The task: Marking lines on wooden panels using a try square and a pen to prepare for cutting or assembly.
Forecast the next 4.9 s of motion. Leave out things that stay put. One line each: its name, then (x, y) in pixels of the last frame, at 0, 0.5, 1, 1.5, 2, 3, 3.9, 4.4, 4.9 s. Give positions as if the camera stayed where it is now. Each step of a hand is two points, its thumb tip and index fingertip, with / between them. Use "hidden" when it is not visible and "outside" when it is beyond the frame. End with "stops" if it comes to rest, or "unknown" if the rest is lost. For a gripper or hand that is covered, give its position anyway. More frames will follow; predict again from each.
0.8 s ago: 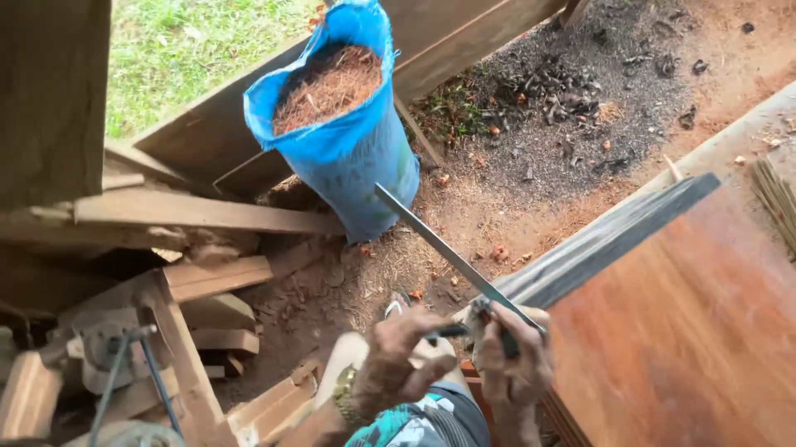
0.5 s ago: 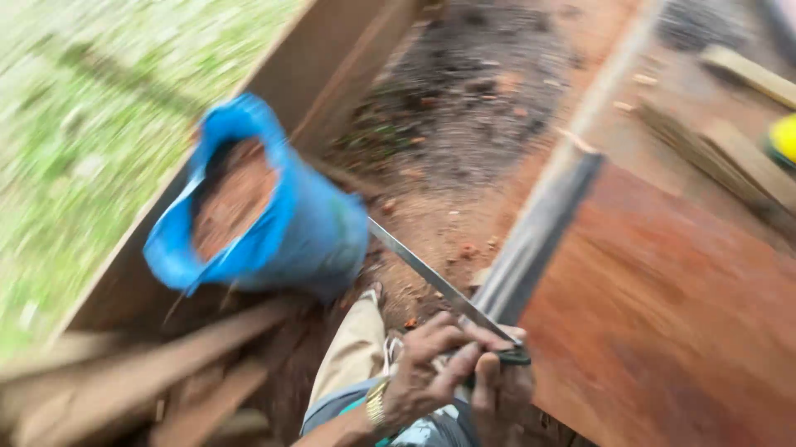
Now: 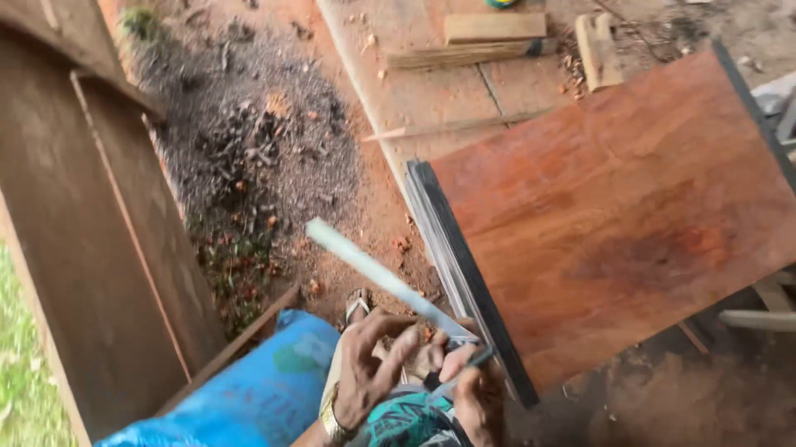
black metal try square: (408, 296) (455, 237) (453, 167) (452, 146) (461, 153) (463, 151) (475, 133) stops
black pen: (465, 403) (402, 310) (381, 196) (382, 162) (382, 164) (383, 155) (381, 109) (408, 94) (370, 139)
left hand: (412, 332)/(405, 324) (418, 341)/(418, 249) (405, 204)/(409, 209) (403, 171)/(403, 180) (406, 176)/(405, 184) (406, 174)/(403, 180) (408, 103)/(406, 113) (435, 96)/(451, 90) (396, 148)/(415, 134)
right hand: (469, 366)/(445, 364) (404, 318)/(416, 274) (404, 220)/(419, 186) (414, 200)/(427, 179) (415, 204)/(429, 190) (411, 199)/(437, 172) (403, 182)/(425, 149) (407, 177)/(426, 153) (408, 191)/(425, 150)

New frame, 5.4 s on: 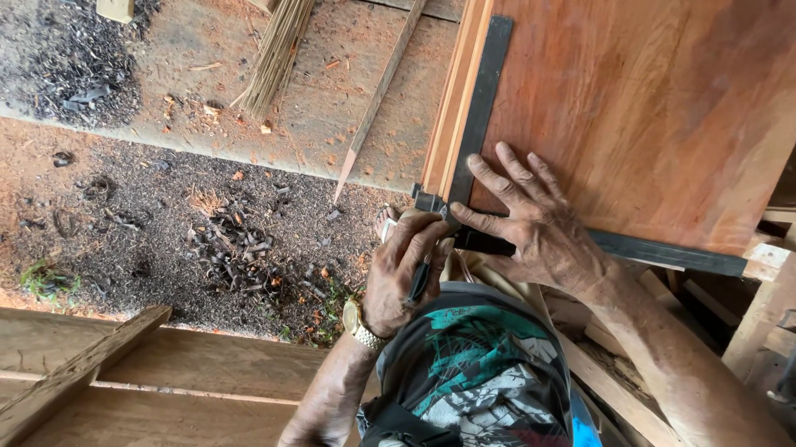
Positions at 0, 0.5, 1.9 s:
black metal try square: (475, 127) (476, 138) (735, 233)
black pen: (418, 281) (351, 261) (756, 355)
left hand: (446, 245)/(446, 223) (382, 265)/(382, 263) (666, 306)/(715, 298)
right hand: (472, 266)/(453, 213) (468, 255)/(453, 216) (762, 340)/(743, 328)

